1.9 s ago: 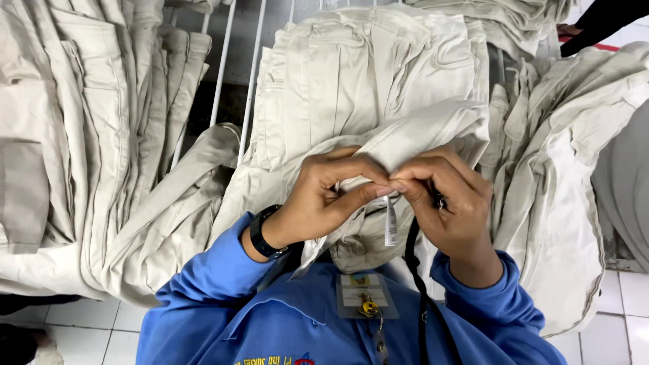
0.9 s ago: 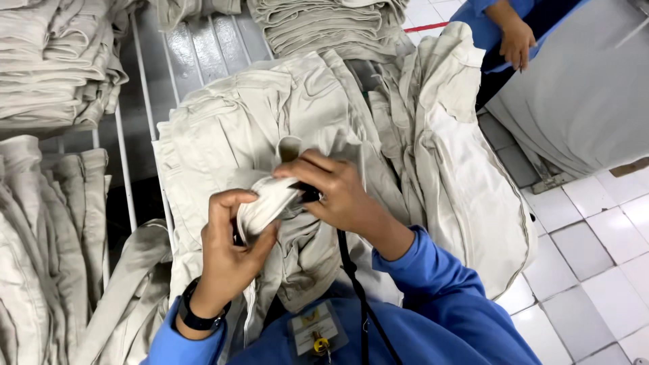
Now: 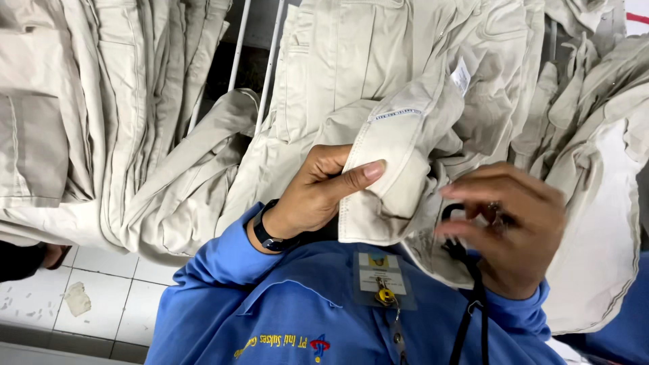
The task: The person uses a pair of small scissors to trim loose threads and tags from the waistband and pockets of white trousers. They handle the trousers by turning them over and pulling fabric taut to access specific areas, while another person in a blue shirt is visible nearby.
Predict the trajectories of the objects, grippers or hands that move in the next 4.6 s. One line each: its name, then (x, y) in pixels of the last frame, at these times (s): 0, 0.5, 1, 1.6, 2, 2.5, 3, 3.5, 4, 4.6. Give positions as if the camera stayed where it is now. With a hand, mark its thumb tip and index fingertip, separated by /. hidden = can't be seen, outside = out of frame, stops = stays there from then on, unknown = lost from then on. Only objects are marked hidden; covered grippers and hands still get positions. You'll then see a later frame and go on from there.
small black thread scissors: (497, 216) (479, 231) (425, 208) (390, 178) (386, 222) (444, 222) outside outside outside outside
off-white trousers: (416, 157) (409, 140) (404, 147) (364, 132) (375, 142) (386, 156) (393, 272) outside outside outside
left hand: (380, 173)/(375, 191) (390, 213)/(392, 180) (389, 219)/(389, 181) (287, 155)/(313, 145) (343, 169)/(349, 153) (261, 114)/(267, 104) (377, 206)/(399, 190) (282, 344)/(316, 364) outside outside
right hand: (436, 217)/(446, 193) (434, 214)/(449, 201) (418, 222)/(429, 197) (379, 198)/(377, 161) (368, 234)/(370, 206) (422, 226)/(451, 190) outside/(571, 361) outside outside outside

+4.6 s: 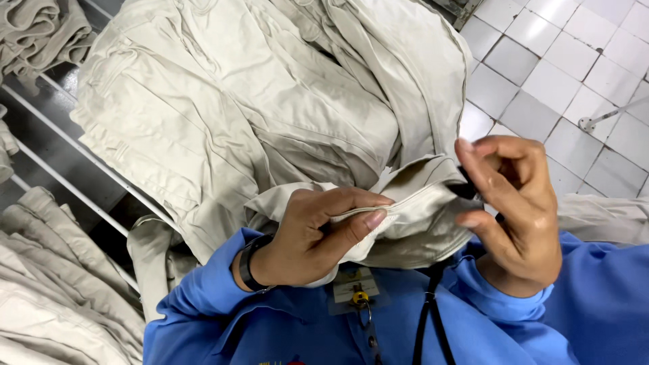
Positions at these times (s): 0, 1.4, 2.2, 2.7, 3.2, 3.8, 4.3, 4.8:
small black thread scissors: (467, 187) (477, 130) (223, 314) (240, 278) (254, 250) hidden hidden hidden
off-white trousers: (390, 218) (342, 210) outside outside (263, 341) outside outside (237, 292)
left hand: (375, 224)/(390, 212) (311, 265)/(310, 240) outside outside outside outside outside (461, 364)/(442, 344)
right hand: (466, 222)/(467, 152) (424, 110)/(433, 111) (233, 304)/(222, 317) unknown

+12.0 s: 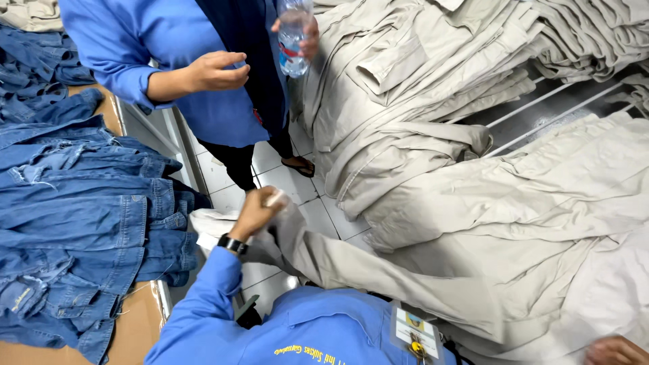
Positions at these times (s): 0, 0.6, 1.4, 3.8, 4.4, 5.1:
off-white trousers: (375, 269) (451, 222) (420, 204) (633, 239) stops
left hand: (285, 210)/(283, 206) (405, 215)/(401, 191) (362, 117)/(357, 101) (459, 118)/(448, 81) (424, 191)/(413, 171) (454, 186)/(448, 175)
right hand: (558, 344)/(563, 348) (514, 175)/(533, 181) (552, 237)/(575, 233) outside (438, 316)/(427, 296) (433, 340)/(441, 315)

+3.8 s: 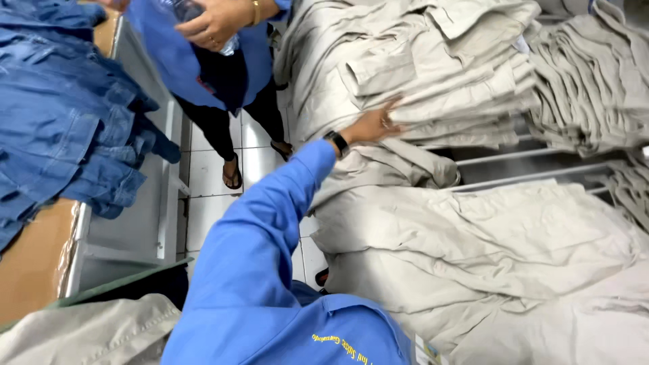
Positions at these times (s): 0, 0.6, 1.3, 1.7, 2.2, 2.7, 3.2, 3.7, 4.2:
small black thread scissors: hidden hidden (328, 319) (376, 338) outside outside (470, 342) (633, 303) hidden
off-white trousers: (537, 299) (537, 299) (537, 299) (537, 299) (461, 287) (517, 336) (535, 312) (533, 282) (567, 309)
left hand: (407, 136)/(409, 97) (367, 203)/(365, 182) (396, 207)/(397, 196) (374, 251)/(392, 248) (399, 227)/(395, 224) (426, 285)/(432, 251) (431, 304)/(446, 310) (420, 269)/(406, 265) (397, 267)/(407, 269)
right hand: (612, 345)/(624, 329) (338, 328)/(336, 306) (311, 344)/(332, 324) (370, 345)/(374, 334) outside outside (470, 327)/(442, 323) (621, 282)/(604, 265) outside

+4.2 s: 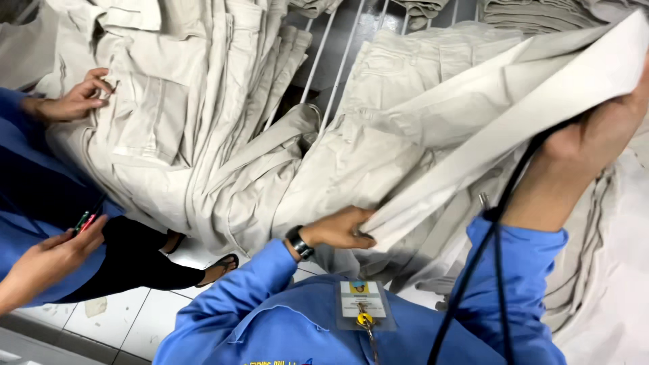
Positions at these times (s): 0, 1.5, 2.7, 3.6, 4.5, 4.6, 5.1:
small black thread scissors: hidden (568, 304) outside (532, 314) outside outside outside
off-white trousers: (477, 137) (493, 202) (501, 215) (500, 217) (503, 215) (500, 215) (494, 221)
left hand: (376, 250)/(381, 239) (446, 248)/(443, 260) (501, 279)/(495, 290) (507, 278)/(504, 289) (469, 285)/(443, 300) (466, 288)/(438, 302) outside
right hand: (643, 44)/(626, 24) (531, 289)/(520, 297) (546, 325)/(542, 332) (517, 306)/(537, 312) (558, 349)/(553, 338) (548, 337)/(551, 348) (526, 309)/(535, 316)

